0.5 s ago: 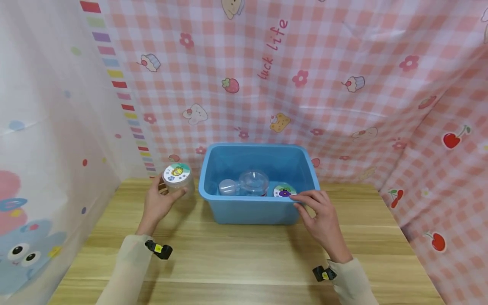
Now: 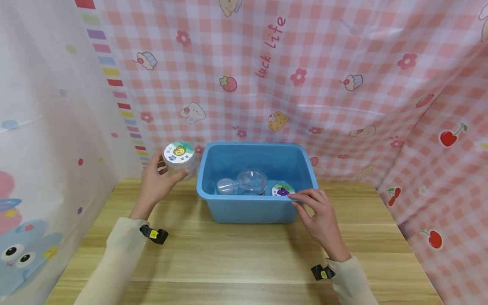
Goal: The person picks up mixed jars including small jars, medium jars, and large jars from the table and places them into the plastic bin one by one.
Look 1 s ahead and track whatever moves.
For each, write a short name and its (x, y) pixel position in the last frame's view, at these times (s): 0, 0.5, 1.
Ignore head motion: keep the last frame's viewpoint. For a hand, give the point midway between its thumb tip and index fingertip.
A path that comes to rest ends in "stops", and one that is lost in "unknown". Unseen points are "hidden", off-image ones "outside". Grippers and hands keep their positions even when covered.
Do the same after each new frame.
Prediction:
clear plastic jar with pineapple label lid: (181, 159) (199, 147) (216, 140)
left hand: (181, 159) (202, 147) (216, 142)

